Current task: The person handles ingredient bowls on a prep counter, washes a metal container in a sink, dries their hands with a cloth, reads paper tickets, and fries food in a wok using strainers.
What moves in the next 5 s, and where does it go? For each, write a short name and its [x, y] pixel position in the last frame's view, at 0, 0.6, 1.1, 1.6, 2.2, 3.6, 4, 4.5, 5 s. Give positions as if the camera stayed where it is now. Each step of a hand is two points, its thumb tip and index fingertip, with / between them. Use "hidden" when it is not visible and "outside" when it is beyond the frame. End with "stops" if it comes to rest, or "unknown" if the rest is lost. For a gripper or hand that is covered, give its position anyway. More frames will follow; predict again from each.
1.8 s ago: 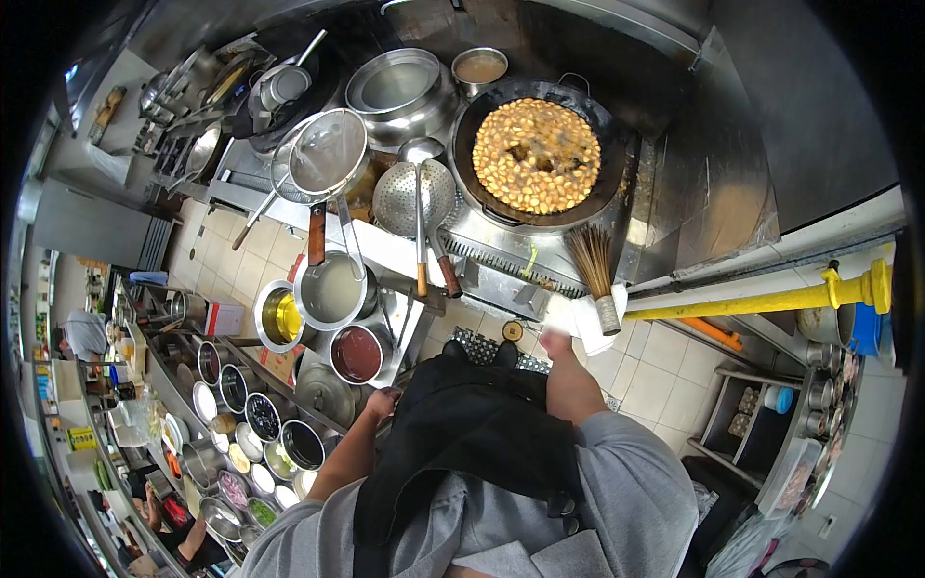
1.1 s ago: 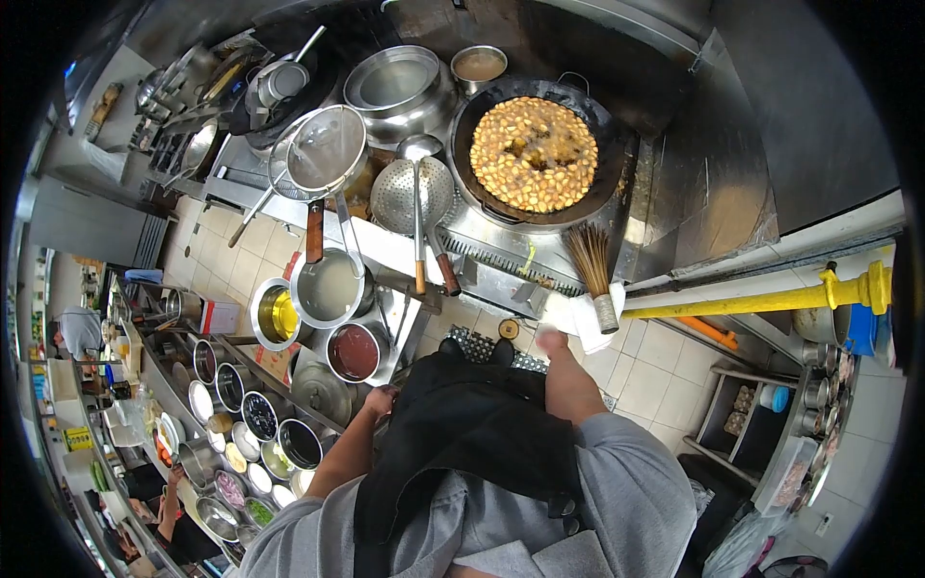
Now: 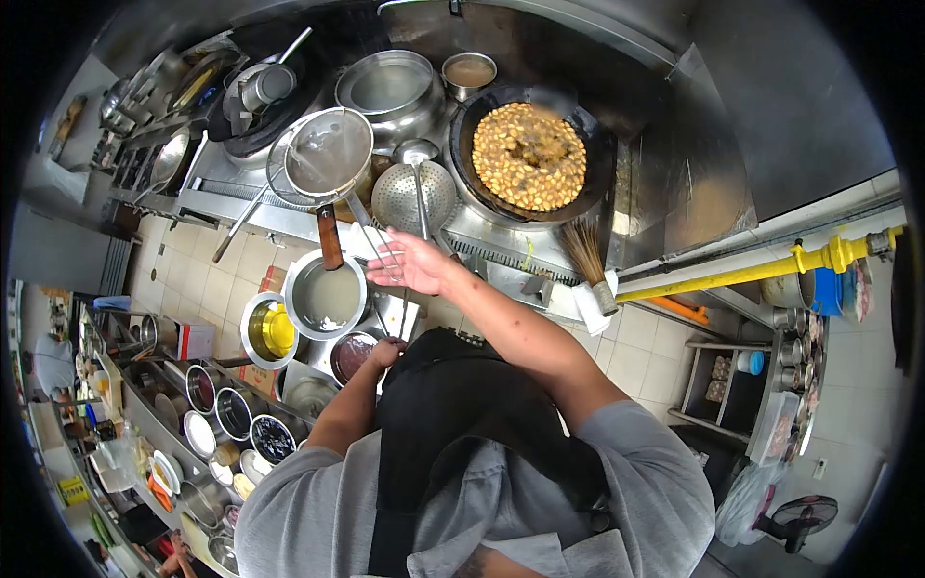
fine mesh strainer with metal handle: [330, 153] [398, 100] [604, 127] [541, 164] [552, 148] [543, 136] [534, 145] [538, 136] [565, 122]
left hand: [405, 346]/[406, 344] [388, 340]/[390, 343] [401, 348]/[401, 348] [405, 362]/[407, 362] [406, 349]/[407, 350] [406, 360]/[407, 360] [354, 304]/[359, 300] [296, 248]/[332, 250] [325, 215]/[344, 224]
right hand: [392, 230]/[378, 251] [446, 229]/[443, 225] [620, 216]/[625, 208] [569, 243]/[567, 242] [593, 254]/[589, 248] [574, 211]/[572, 212] [584, 234]/[579, 232] [587, 241]/[584, 236] [621, 221]/[621, 213]

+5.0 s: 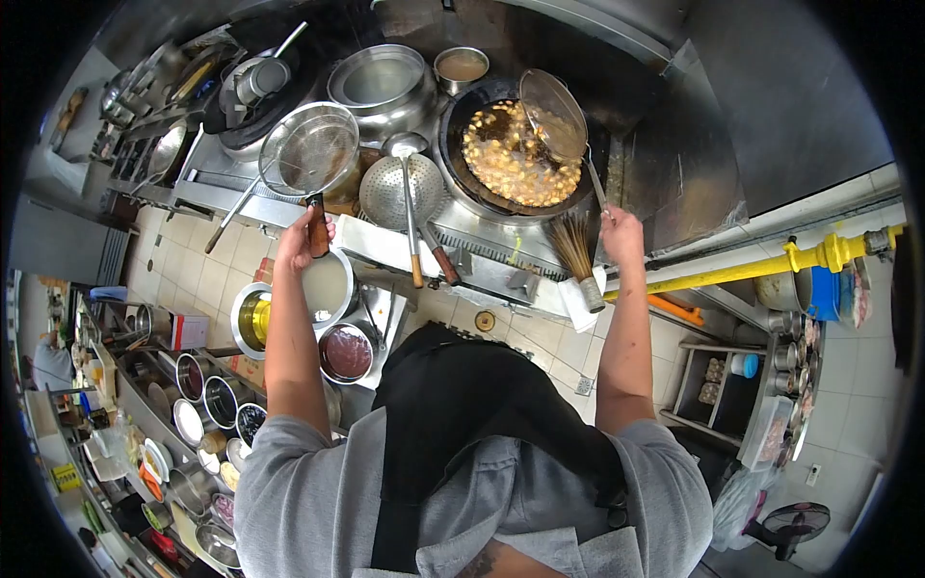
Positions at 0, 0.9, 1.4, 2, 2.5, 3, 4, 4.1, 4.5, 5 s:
fine mesh strainer with metal handle: [554, 116] [565, 154] [520, 131] [551, 128] [566, 86] [576, 120] [556, 106] [559, 111] [542, 113] [302, 152]
wire strainer with wooden handle: [309, 150] [345, 157] [385, 144] [442, 129] [501, 130] [495, 128] [475, 84] [498, 97] [341, 110] [301, 148]
left hand: [310, 206]/[328, 215] [348, 267]/[356, 258] [381, 256]/[389, 244] [428, 212]/[433, 209] [483, 192]/[488, 186] [474, 189]/[472, 189] [450, 177]/[445, 157] [454, 171]/[452, 152] [331, 203]/[339, 190] [291, 224]/[308, 223]
right hand: [606, 215]/[607, 207] [576, 224]/[574, 224] [549, 208]/[547, 204] [582, 225]/[577, 224] [591, 217]/[591, 208] [605, 236]/[602, 224] [602, 225]/[602, 214] [601, 221]/[600, 209] [559, 231]/[554, 227] [340, 211]/[334, 212]

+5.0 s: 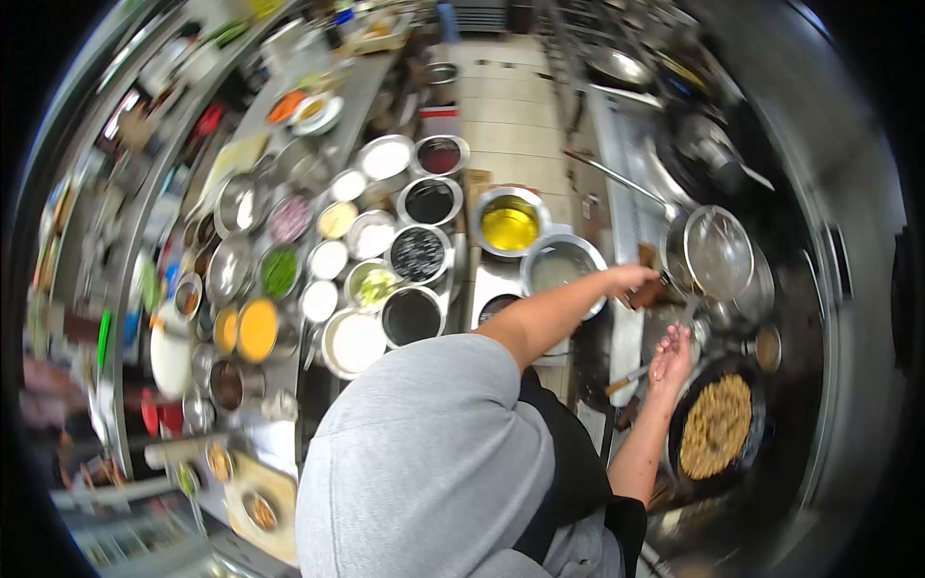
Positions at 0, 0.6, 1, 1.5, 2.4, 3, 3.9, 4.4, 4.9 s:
left hand: [658, 276]/[653, 285] [468, 411]/[470, 421] [301, 447]/[284, 444] [295, 436]/[295, 435] stops
right hand: [686, 331]/[680, 322] [627, 401]/[594, 392] [513, 460]/[521, 466] [530, 454]/[532, 452] [532, 462]/[534, 459] stops

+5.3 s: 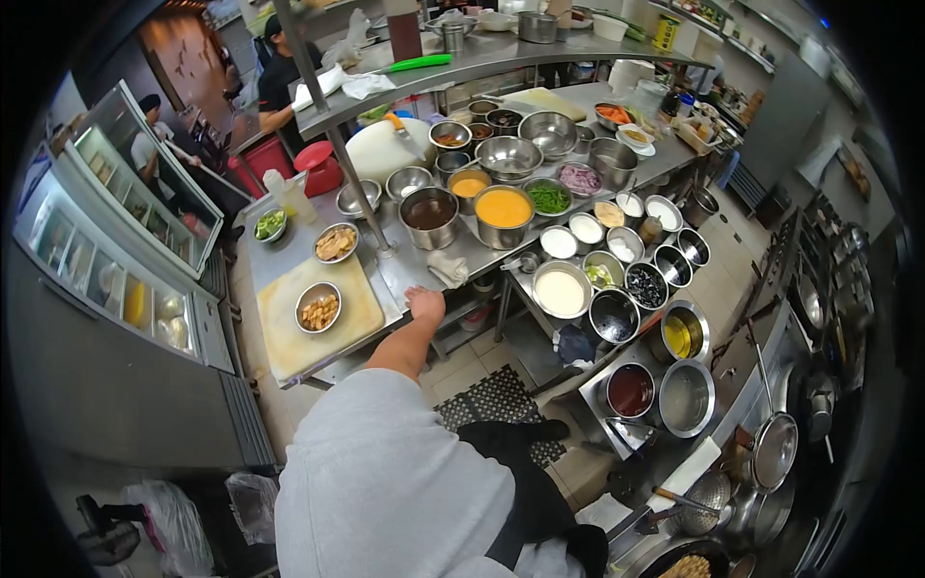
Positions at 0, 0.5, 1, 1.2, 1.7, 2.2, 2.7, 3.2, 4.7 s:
fine mesh strainer with metal handle: [776, 451] [776, 451] [776, 451] [776, 451] [776, 451] [776, 451] [776, 451] [776, 451] [754, 564]
steel bowl of green vegetables: [270, 225] [270, 225] [270, 225] [270, 225] [270, 225] [270, 226] [292, 245] [397, 276] hidden
left hand: [430, 294]/[415, 286] [429, 294]/[418, 289] [431, 306]/[423, 300] [403, 287]/[399, 291] [268, 237]/[273, 244] [264, 237]/[268, 239] [271, 262]/[275, 265] [390, 292]/[392, 296] [752, 442]/[744, 451]
right hand: [548, 500]/[551, 498] [535, 501]/[537, 501] [528, 469]/[529, 467] [516, 440]/[517, 439] [462, 369]/[462, 373] [483, 399]/[481, 411] [478, 399]/[474, 405] [514, 448]/[511, 451] [686, 565]/[693, 565]

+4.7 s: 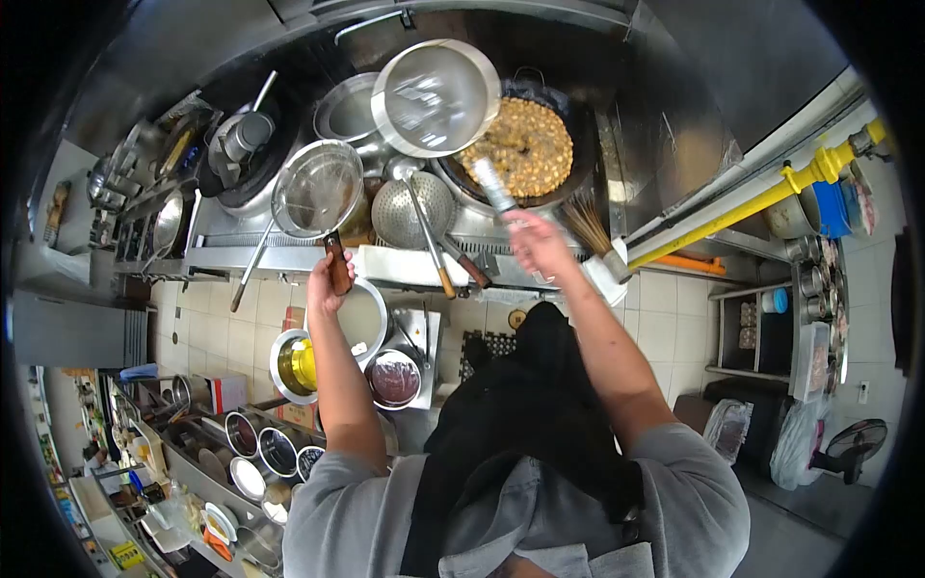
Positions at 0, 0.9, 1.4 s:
fine mesh strainer with metal handle: [435, 98] [584, 101] [545, 133]
wire strainer with wooden handle: [317, 189] [389, 116] [475, 130]
left hand: [329, 253]/[344, 251] [386, 212]/[390, 200] [486, 182]/[475, 184]
right hand: [514, 234]/[507, 218] [627, 194]/[626, 185] [573, 202]/[569, 201]

